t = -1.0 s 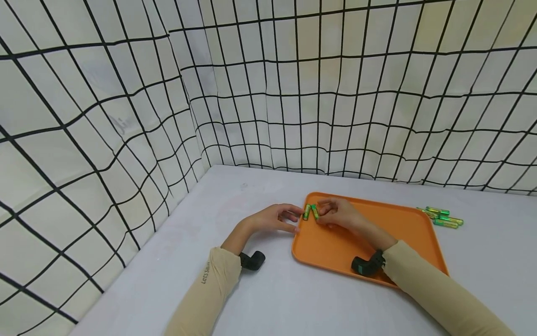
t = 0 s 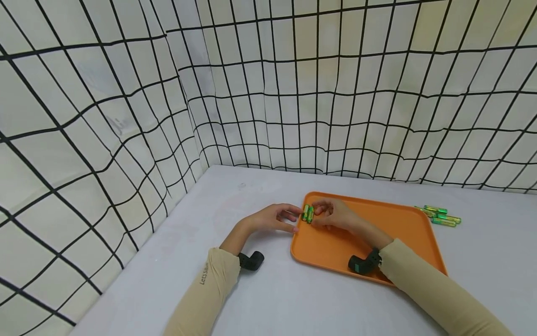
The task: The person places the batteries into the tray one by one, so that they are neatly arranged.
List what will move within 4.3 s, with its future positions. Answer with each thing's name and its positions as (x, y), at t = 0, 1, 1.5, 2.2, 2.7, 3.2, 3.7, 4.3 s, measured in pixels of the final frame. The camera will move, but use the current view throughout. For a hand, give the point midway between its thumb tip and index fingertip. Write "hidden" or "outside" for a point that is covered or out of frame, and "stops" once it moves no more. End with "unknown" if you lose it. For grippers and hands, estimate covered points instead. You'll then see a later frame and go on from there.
right hand: (301, 213) (300, 212) (301, 211) (308, 210) (315, 211) (325, 209) (330, 207) (340, 205)

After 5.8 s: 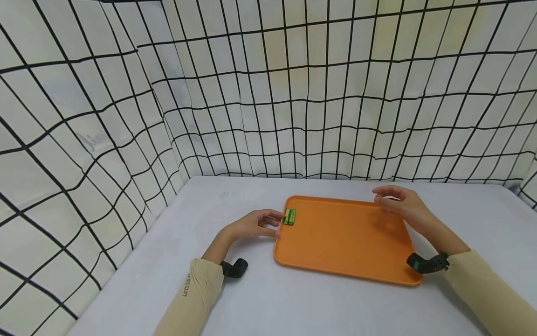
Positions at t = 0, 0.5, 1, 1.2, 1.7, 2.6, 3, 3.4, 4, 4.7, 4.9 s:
right hand: (362, 196) (377, 198) (390, 202) (393, 205) (402, 209) (405, 213) (404, 213) (405, 212) (405, 213) stops

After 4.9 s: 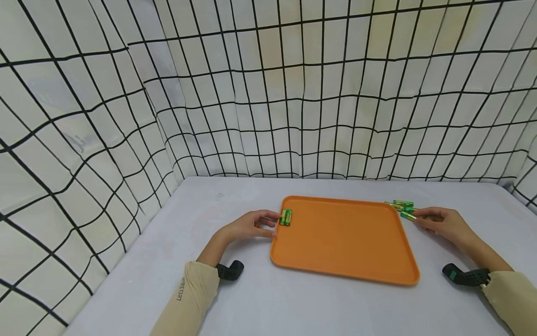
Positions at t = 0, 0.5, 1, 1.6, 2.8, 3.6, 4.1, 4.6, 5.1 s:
green and gold battery: (409, 217) (409, 217) (409, 216) (405, 210) (390, 206) (371, 202) (364, 203) (354, 203) (343, 204)
right hand: (401, 216) (401, 216) (400, 216) (397, 211) (382, 207) (364, 203) (357, 203) (347, 204) (337, 204)

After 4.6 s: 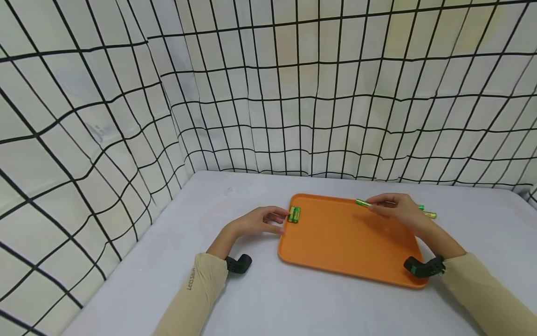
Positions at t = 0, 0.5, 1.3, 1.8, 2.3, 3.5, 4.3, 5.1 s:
green and gold battery: (364, 203) (353, 204) (341, 206) (333, 205) (325, 206) (313, 208) (307, 208) (307, 209)
right hand: (357, 204) (347, 204) (335, 205) (326, 205) (322, 206) (307, 208) (302, 208) (301, 208)

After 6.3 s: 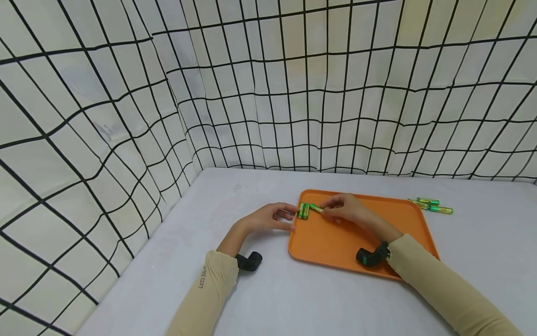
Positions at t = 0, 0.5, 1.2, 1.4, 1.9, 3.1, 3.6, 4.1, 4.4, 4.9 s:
right hand: (311, 209) (312, 211) (308, 210) (307, 209) (305, 210) (299, 212) (299, 212) (306, 208) (309, 210) (317, 206)

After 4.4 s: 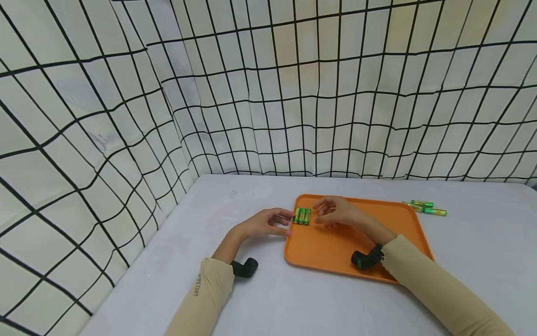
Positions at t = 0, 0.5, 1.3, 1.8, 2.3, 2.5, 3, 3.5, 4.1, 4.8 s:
right hand: (304, 215) (312, 210) (332, 202) (343, 195) (362, 193) (371, 194) (388, 197) (407, 197) (419, 201) (422, 205)

